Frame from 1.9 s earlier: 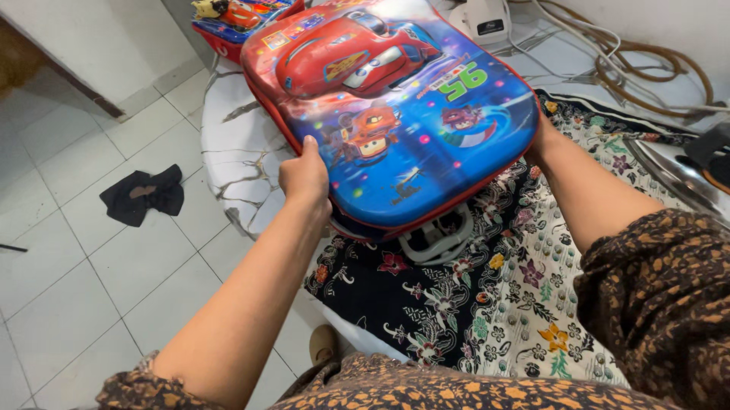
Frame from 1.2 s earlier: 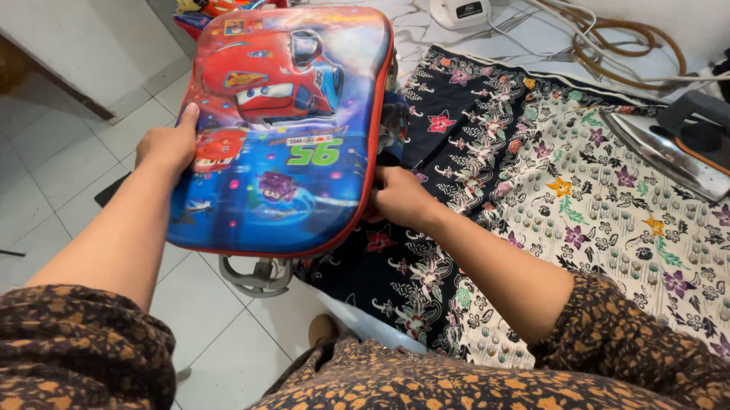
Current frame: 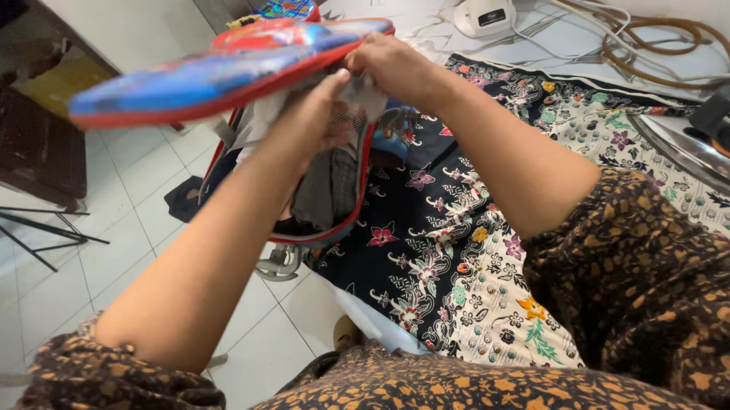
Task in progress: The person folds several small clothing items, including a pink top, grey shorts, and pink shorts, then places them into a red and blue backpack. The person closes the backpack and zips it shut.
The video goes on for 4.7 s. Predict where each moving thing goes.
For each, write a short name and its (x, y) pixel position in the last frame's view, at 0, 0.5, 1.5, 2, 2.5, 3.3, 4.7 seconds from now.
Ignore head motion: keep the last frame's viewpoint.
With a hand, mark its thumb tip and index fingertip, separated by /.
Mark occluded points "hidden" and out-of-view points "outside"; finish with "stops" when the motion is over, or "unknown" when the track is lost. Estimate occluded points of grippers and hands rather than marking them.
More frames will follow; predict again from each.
red and blue Cars backpack: (294, 137) (307, 133) (282, 116) stops
left hand: (341, 78)/(345, 90) (322, 23)/(321, 50) (348, 107)/(361, 105) (348, 107)/(362, 112) (349, 90)/(360, 97) (339, 102)/(353, 105) (372, 146)/(356, 108)
right hand: (366, 68)/(351, 64) (350, 144)/(349, 109) (390, 126)/(383, 124) (401, 124)/(395, 114) (403, 117)/(396, 116) (400, 124)/(390, 122) (392, 125)/(381, 117)

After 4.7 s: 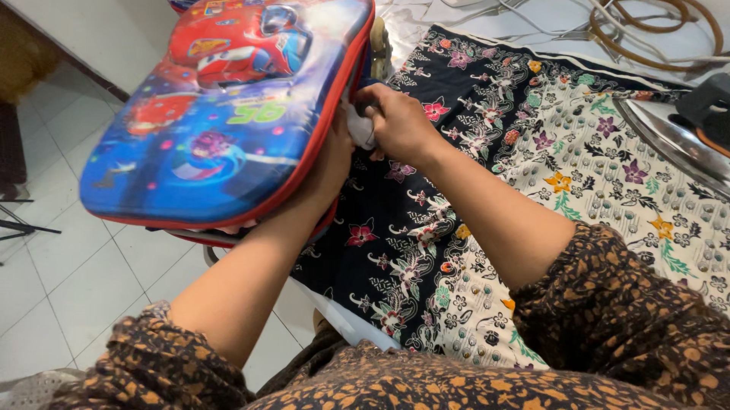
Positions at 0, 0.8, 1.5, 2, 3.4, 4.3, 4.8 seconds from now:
red and blue Cars backpack: (240, 108) (229, 118) (156, 122) (219, 131) (105, 94) (107, 65) (97, 64)
left hand: (351, 134)/(330, 93) (333, 156)/(312, 142) (116, 163)/(176, 178) (163, 143)/(192, 168) (181, 146)/(211, 146) (196, 43)/(205, 31) (190, 44)/(199, 44)
right hand: (371, 110)/(359, 102) (333, 114)/(330, 113) (298, 97)/(289, 109) (310, 132)/(351, 131) (170, 69)/(186, 19) (181, 67)/(191, 33) (184, 113)/(187, 31)

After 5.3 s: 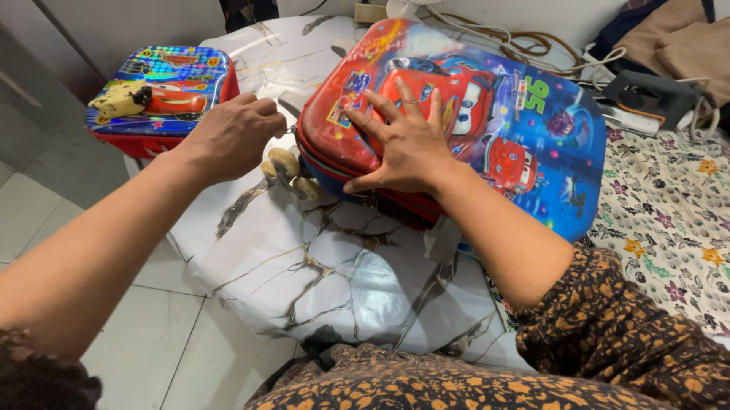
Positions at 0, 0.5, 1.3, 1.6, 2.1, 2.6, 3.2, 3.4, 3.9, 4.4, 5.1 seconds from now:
red and blue Cars backpack: (451, 131) (450, 125) (449, 133) (429, 135) (418, 144) (406, 139) (401, 129) (412, 133) (415, 143) (413, 138) (419, 135)
left hand: (261, 135)/(278, 136) (280, 138)/(277, 141) (261, 145)/(266, 141) (253, 154)/(267, 139) (291, 129)/(294, 111) (282, 123)/(290, 102) (277, 94)/(279, 65) (371, 181)/(382, 177) (438, 231)/(455, 180) (442, 224)/(467, 183) (454, 215)/(493, 184)
right hand: (350, 197)/(346, 109) (340, 162)/(352, 111) (276, 137)/(278, 169) (290, 138)/(275, 153) (284, 150)/(297, 172) (359, 206)/(368, 232) (429, 246)/(438, 246) (448, 247)/(454, 237) (443, 252)/(468, 247) (442, 258)/(465, 260) (447, 256)/(475, 243)

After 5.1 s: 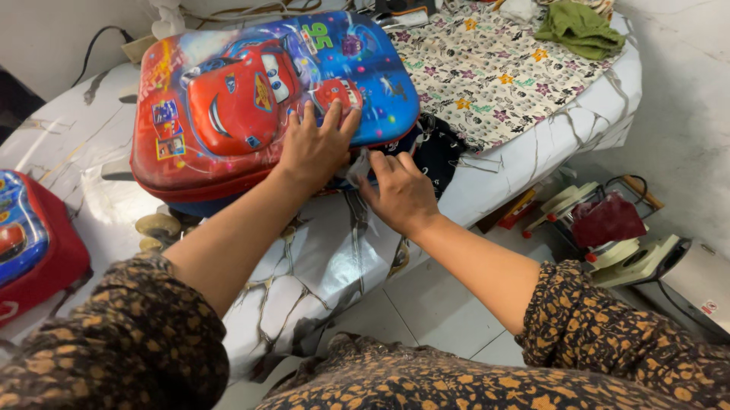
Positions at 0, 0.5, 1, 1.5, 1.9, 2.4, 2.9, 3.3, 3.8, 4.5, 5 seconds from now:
red and blue Cars backpack: (271, 105) (284, 109) (273, 112) (287, 99) (282, 109) (285, 101) (297, 106) (306, 100) (284, 106) (283, 112) (303, 99)
left hand: (346, 150)/(355, 107) (353, 157)/(356, 113) (336, 149)/(336, 107) (250, 171)/(271, 179) (278, 169)/(286, 182) (282, 166)/(290, 177) (260, 176)/(261, 183) (289, 161)/(295, 170) (280, 149)/(300, 179) (269, 155)/(291, 170) (326, 120)/(261, 169)
right hand: (360, 180)/(371, 157) (364, 165)/(386, 173) (372, 182)/(369, 176) (337, 173)/(334, 178) (310, 169)/(321, 183) (317, 186)/(326, 197) (333, 186)/(350, 180) (325, 166)/(328, 172) (371, 168)/(381, 175) (432, 121)/(434, 121) (430, 116)/(419, 116)

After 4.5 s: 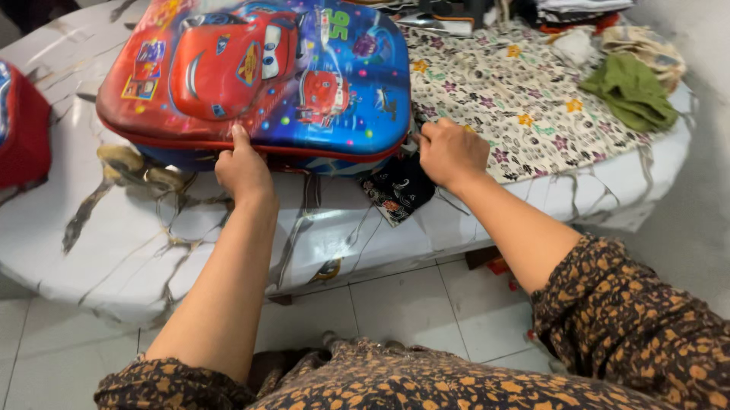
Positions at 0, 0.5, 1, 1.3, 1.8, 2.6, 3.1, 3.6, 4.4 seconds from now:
red and blue Cars backpack: (260, 80) (287, 73) (302, 69) (298, 61) (324, 57) (303, 55) (334, 66) (337, 68) (330, 75)
left hand: (234, 121)/(257, 143) (306, 102)/(225, 132) (272, 97)/(234, 114) (353, 137)/(320, 174) (348, 125)/(330, 167) (355, 121)/(319, 160) (354, 131)/(325, 167) (258, 175)/(224, 218) (414, 103)/(374, 61)
right hand: (421, 137)/(425, 138) (425, 131)/(415, 128) (407, 152)/(399, 148) (402, 145)/(405, 145) (397, 139)/(406, 137) (388, 30)/(388, 34) (428, 76)/(431, 79) (434, 139)/(432, 147) (376, 74)/(367, 78)

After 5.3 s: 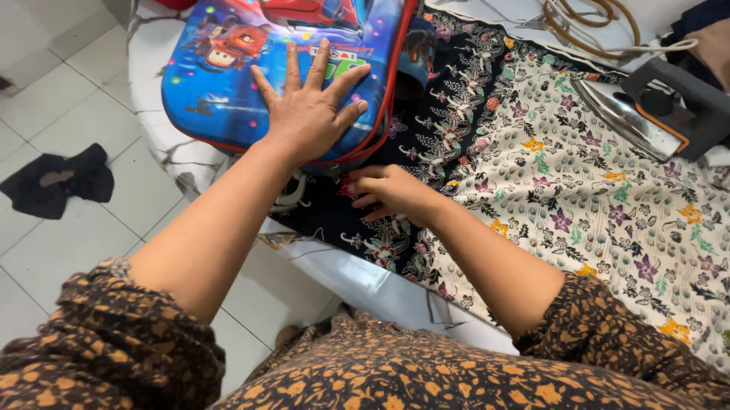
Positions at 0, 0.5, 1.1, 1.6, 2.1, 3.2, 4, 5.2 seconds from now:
red and blue Cars backpack: (294, 51) (299, 55) (300, 49) (297, 39) (301, 24) (281, 22) (295, 31) (300, 13)
left hand: (365, 107)/(364, 68) (368, 111)/(357, 63) (367, 108)/(356, 61) (363, 109)/(351, 61) (286, 145)/(233, 132) (248, 155)/(244, 164) (228, 151)/(230, 157) (245, 89)/(172, 59)
right hand: (359, 181)/(351, 181) (339, 184)/(347, 202) (353, 183)/(374, 185) (397, 139)/(415, 147) (392, 116)/(413, 123) (270, 150)/(293, 160) (308, 152)/(334, 160) (315, 126)/(324, 123)

